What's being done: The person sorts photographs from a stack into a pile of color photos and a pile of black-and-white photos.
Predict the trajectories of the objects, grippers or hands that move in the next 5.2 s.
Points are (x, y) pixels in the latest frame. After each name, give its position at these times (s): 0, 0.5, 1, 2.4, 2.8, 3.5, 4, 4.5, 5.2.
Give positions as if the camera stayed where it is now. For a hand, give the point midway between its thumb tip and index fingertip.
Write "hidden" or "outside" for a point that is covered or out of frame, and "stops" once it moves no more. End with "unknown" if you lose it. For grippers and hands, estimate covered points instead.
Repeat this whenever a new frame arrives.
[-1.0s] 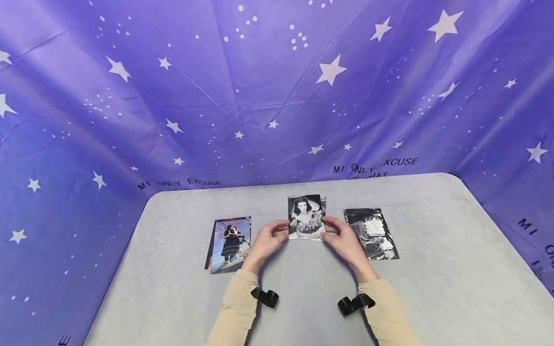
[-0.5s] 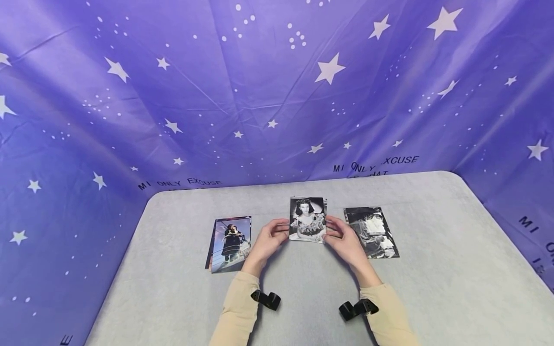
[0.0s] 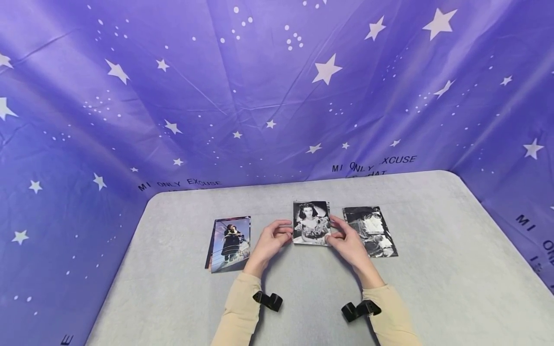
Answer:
black-and-white portrait photo of a woman: (312, 223) (306, 221) (307, 225) (336, 228) (349, 230) (364, 230) (365, 231) (364, 232) (370, 230)
left hand: (295, 231) (290, 230) (297, 230) (324, 229) (338, 230) (356, 231) (358, 232) (359, 231) (318, 230)
right hand: (333, 227) (327, 226) (330, 230) (356, 231) (369, 231) (386, 230) (384, 232) (385, 234) (372, 227)

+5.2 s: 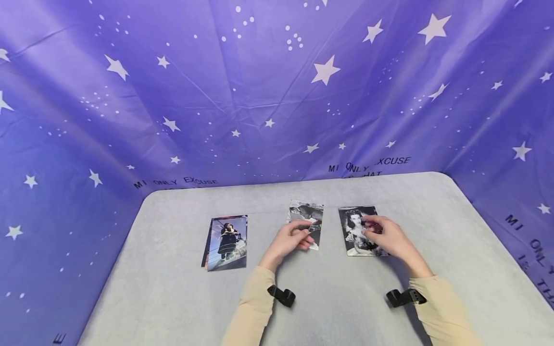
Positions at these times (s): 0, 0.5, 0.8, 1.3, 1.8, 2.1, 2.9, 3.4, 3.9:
black-and-white photo of a group scene: (304, 223) (304, 223) (304, 223) (302, 224) (303, 225) (306, 226) (316, 229) (327, 229) (344, 230)
left hand: (314, 229) (285, 222) (281, 219) (284, 215) (286, 221) (290, 223) (299, 226) (310, 225) (326, 225)
right hand: (367, 226) (339, 224) (329, 222) (327, 221) (325, 222) (325, 225) (335, 226) (346, 225) (364, 227)

